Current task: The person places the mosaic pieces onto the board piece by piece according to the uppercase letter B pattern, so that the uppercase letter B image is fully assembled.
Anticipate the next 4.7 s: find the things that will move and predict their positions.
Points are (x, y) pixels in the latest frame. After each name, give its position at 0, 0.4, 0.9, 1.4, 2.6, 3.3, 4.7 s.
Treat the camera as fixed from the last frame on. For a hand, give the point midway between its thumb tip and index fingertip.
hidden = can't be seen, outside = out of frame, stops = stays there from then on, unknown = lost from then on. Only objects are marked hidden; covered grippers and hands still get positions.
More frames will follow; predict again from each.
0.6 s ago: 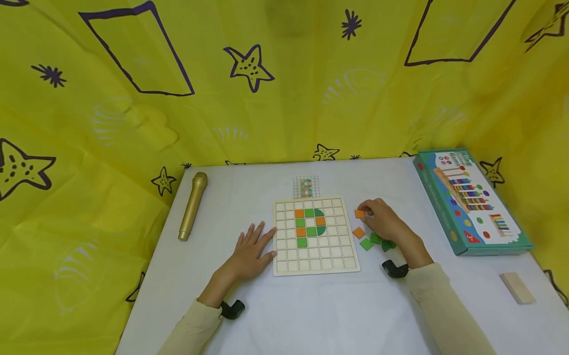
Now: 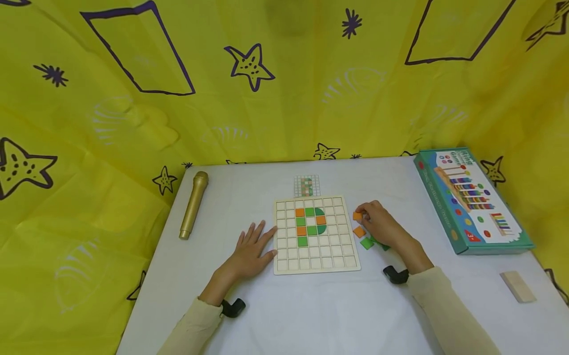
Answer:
orange square tile: (357, 216) (358, 224) (320, 239) (312, 241) stops
dark green quarter-circle tile: hidden hidden (393, 241) (393, 241) (393, 243) (397, 236) (334, 236)
right hand: (363, 217) (363, 225) (324, 241) (317, 244) (396, 244) (399, 237) (336, 239)

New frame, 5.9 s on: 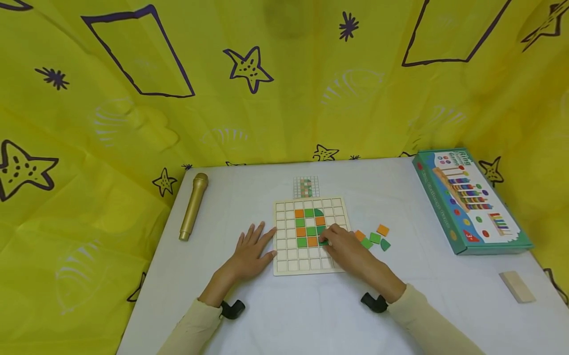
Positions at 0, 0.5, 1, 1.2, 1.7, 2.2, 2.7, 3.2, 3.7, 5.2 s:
orange square tile: (382, 230) (383, 228) (384, 227) (384, 225) (371, 218) (368, 216) (346, 224) (305, 254) stops
right hand: (327, 246) (376, 227) (388, 227) (389, 227) (378, 220) (373, 218) (350, 226) (308, 257) (306, 258) (381, 234)

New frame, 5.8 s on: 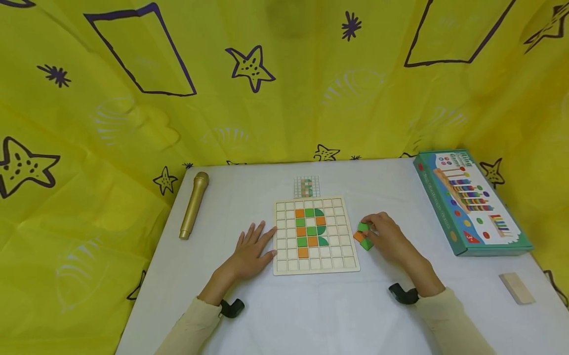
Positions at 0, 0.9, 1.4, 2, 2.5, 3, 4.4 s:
light green square tile: (363, 227) (325, 252) stops
light green square tile: (366, 244) (366, 244) (368, 242) (370, 241) (371, 230) (356, 231) (304, 264)
right hand: (368, 230) (330, 256) (344, 247) (373, 242) (375, 233) (360, 235) (314, 267)

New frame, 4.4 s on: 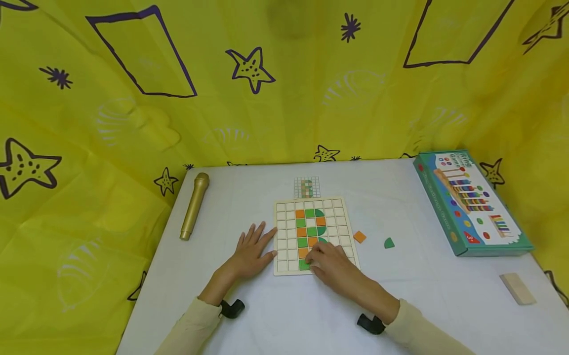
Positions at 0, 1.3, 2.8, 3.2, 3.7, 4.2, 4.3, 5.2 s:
orange square tile: (359, 237) (358, 237) (315, 263) stops
dark green quarter-circle tile: (389, 244) (389, 244) (389, 244) (389, 244) (389, 242) (379, 242) (379, 241) (369, 245)
right hand: (314, 267) (364, 239) (320, 271) (347, 253) (390, 245) (384, 244) (383, 244) (372, 249)

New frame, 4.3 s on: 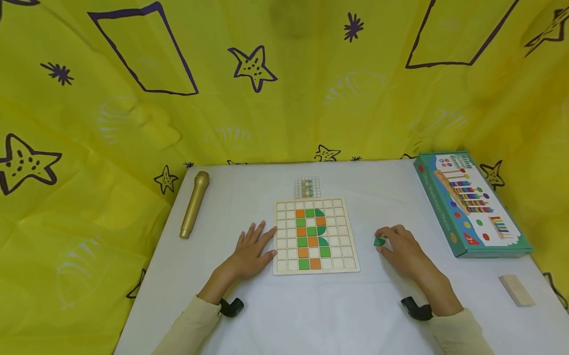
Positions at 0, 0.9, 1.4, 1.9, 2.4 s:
dark green quarter-circle tile: (379, 242) (370, 245) (336, 258) (328, 262) (327, 262)
right hand: (382, 245) (372, 249) (340, 262) (331, 270) (329, 270)

